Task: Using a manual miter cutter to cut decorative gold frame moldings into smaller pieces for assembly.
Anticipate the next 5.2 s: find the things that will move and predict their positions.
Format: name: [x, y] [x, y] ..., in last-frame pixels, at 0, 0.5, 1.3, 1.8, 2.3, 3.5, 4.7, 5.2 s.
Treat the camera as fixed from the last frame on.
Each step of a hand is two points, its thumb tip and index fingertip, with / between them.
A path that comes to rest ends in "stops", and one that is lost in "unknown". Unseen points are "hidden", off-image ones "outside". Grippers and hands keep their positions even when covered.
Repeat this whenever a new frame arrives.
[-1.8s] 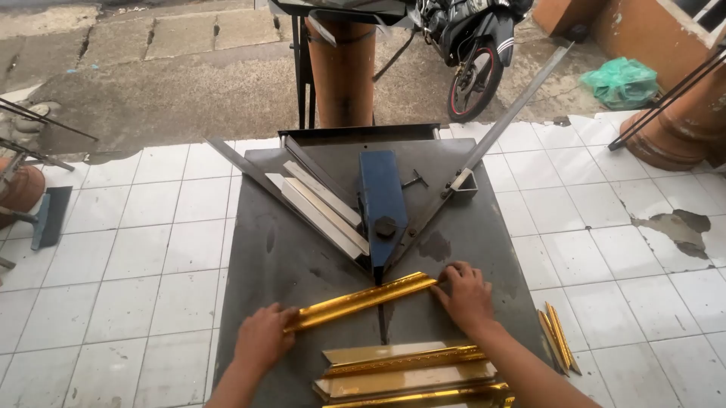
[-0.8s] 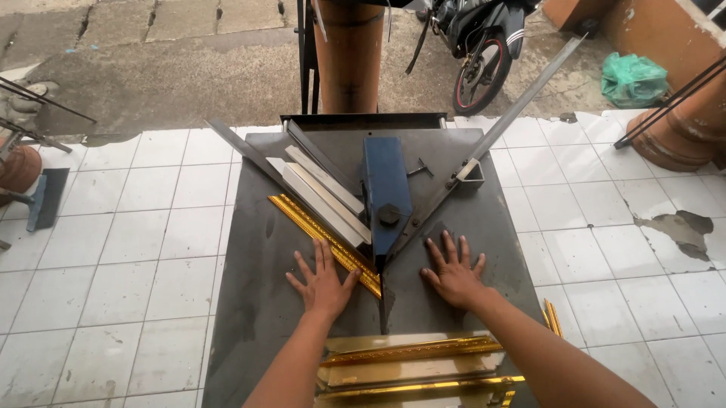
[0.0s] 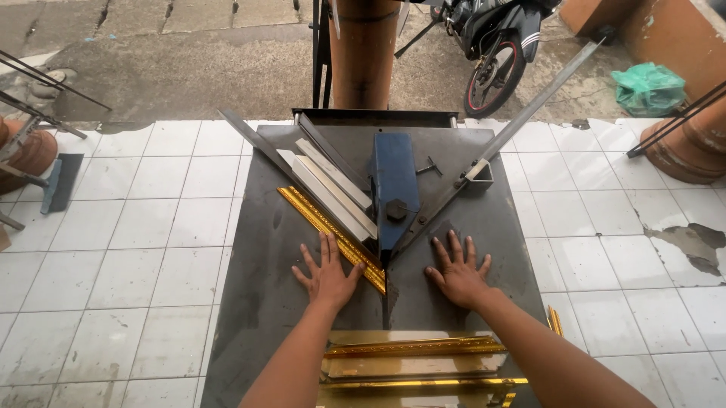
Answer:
gold frame molding: [332, 238] [332, 240] [333, 222] [334, 225] [334, 223] [343, 293] [441, 263] [435, 258]
miter cutter's dark sliding table: [381, 265] [381, 265] [379, 247] [381, 250] [381, 249] [381, 266] stops
left hand: [361, 265]/[331, 234] [360, 267]/[330, 233] [360, 247]/[331, 218] [360, 249]/[331, 221] [361, 248]/[332, 220] [376, 281]/[384, 281] [325, 264]/[321, 266] [336, 288]/[305, 259]
right hand: [427, 267]/[433, 240] [428, 268]/[434, 241] [425, 250]/[431, 224] [426, 253]/[432, 227] [426, 251]/[433, 225] [444, 257]/[444, 263] [488, 226]/[478, 235] [430, 266]/[414, 255]

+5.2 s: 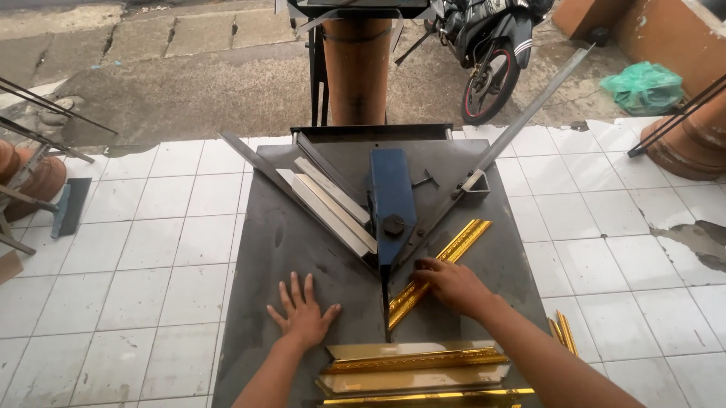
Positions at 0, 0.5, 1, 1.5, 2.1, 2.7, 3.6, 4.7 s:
gold frame molding: [437, 272] [435, 265] [433, 249] [432, 253] [430, 255] [427, 223] [430, 254] [430, 249]
miter cutter's dark sliding table: [383, 279] [383, 279] [383, 279] [386, 281] [386, 283] [385, 250] [386, 280] [386, 274]
left hand: [340, 306]/[309, 278] [340, 306]/[309, 278] [342, 306]/[310, 275] [341, 305]/[311, 275] [342, 306]/[311, 276] [342, 272]/[314, 245] [343, 304]/[311, 273] [342, 299]/[312, 269]
right hand: [432, 281]/[416, 270] [427, 276]/[416, 268] [423, 256]/[442, 232] [419, 263]/[438, 237] [416, 274]/[437, 244] [414, 243]/[431, 218] [413, 275]/[435, 246] [418, 268]/[435, 240]

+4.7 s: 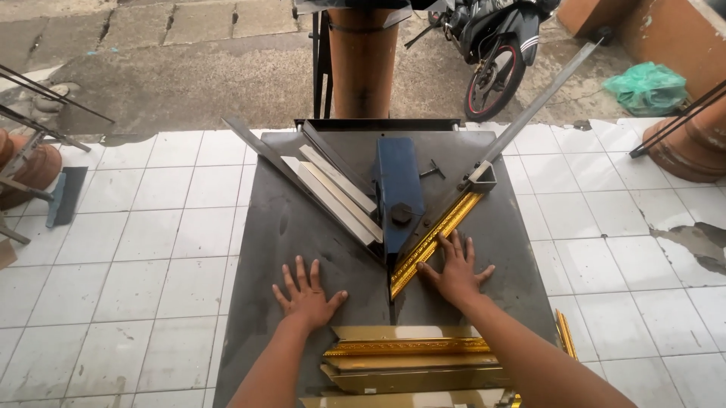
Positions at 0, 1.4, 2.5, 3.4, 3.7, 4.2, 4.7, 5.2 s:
gold frame molding: [434, 243] [433, 217] [437, 255] [433, 246] [432, 243] [433, 241] [435, 248] [435, 248]
miter cutter's dark sliding table: [389, 267] [388, 240] [390, 265] [390, 265] [390, 265] [390, 263] [391, 272] [391, 271]
left hand: [344, 291]/[314, 261] [346, 264]/[317, 236] [346, 291]/[315, 260] [345, 289]/[315, 258] [347, 289]/[315, 259] [346, 289]/[315, 257] [345, 298]/[315, 265] [346, 297]/[315, 265]
right hand: [422, 262]/[439, 234] [418, 237]/[435, 213] [437, 265]/[437, 259] [426, 256]/[422, 244] [417, 269]/[434, 238] [416, 262]/[438, 230] [416, 271]/[439, 239] [416, 271]/[439, 239]

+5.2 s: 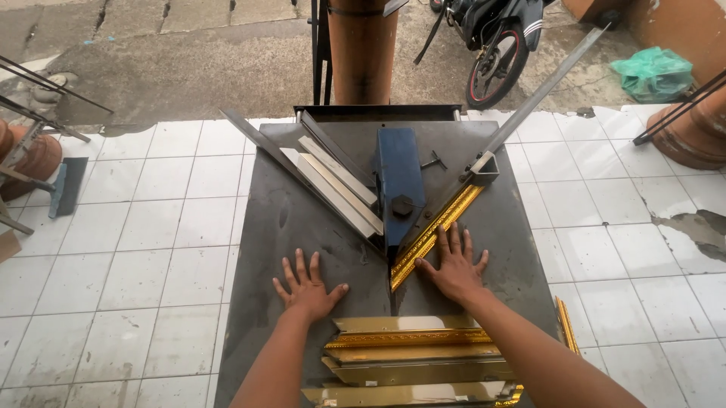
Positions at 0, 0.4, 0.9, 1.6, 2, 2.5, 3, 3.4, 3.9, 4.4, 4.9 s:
gold frame molding: [434, 236] [433, 226] [432, 201] [439, 242] [439, 247] [435, 241] [435, 236] stops
miter cutter's dark sliding table: [390, 258] [390, 250] [388, 222] [390, 259] stops
left hand: [346, 285]/[315, 253] [345, 274]/[315, 244] [344, 248]/[317, 220] [345, 285]/[314, 253] stops
right hand: [415, 258]/[439, 226] [415, 247]/[437, 217] [412, 220]/[434, 192] [423, 266]/[426, 233] [435, 260]/[431, 251] [426, 249]/[421, 239] [422, 252]/[442, 223] [419, 254]/[442, 223] stops

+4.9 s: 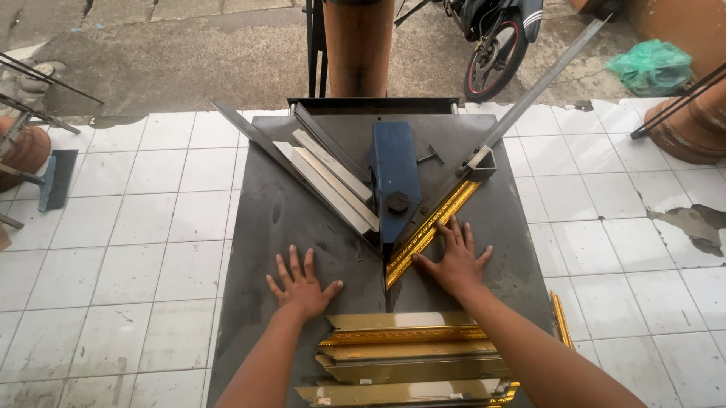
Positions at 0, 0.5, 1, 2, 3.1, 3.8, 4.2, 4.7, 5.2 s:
gold frame molding: [431, 231] [428, 191] [431, 225] [432, 242] [432, 231] [431, 232] [430, 233] [429, 222] [429, 201]
miter cutter's dark sliding table: [386, 255] [385, 212] [387, 247] [386, 254] [386, 254] [386, 255] [387, 255] [385, 244] [385, 223]
left hand: [340, 281]/[309, 249] [342, 236]/[312, 210] [342, 273]/[311, 242] [341, 281]/[309, 249] [341, 280]/[310, 249] [341, 281]/[309, 249] [341, 281]/[309, 249] [341, 269]/[309, 238] [342, 248]/[311, 220]
right hand: [414, 254]/[436, 224] [411, 211]/[432, 186] [413, 247]/[437, 217] [425, 257]/[421, 242] [414, 254]/[434, 222] [413, 257]/[433, 225] [413, 257]/[433, 225] [412, 245]/[432, 214] [409, 225]/[430, 197]

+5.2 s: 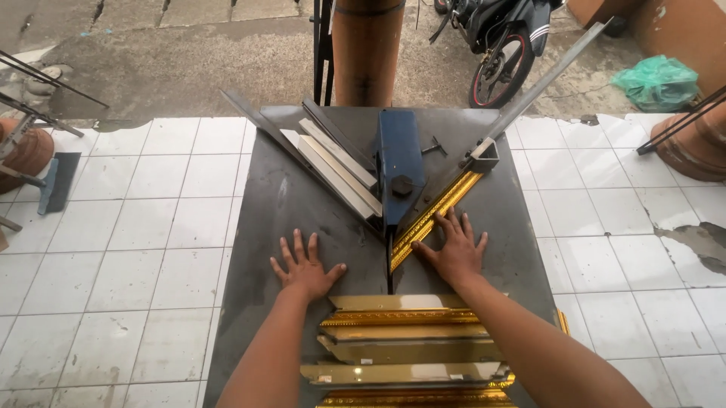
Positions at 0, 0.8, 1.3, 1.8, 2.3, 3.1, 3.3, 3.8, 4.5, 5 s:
gold frame molding: [434, 219] [444, 260] [442, 264] [438, 248] [436, 249] [435, 250] [435, 250] [434, 213] [434, 246] [441, 260]
miter cutter's dark sliding table: [388, 239] [388, 271] [388, 271] [388, 271] [388, 271] [388, 272] [388, 272] [389, 234] [387, 268] [388, 271]
left hand: [344, 265]/[312, 235] [341, 299]/[308, 264] unknown
right hand: [413, 242]/[436, 214] [423, 284]/[422, 260] [434, 277]/[431, 268] [428, 261]/[444, 236] [423, 267]/[442, 237] [421, 267]/[443, 237] [420, 268]/[443, 236] [420, 232]/[439, 203] [419, 267]/[441, 234] [433, 273]/[433, 260]

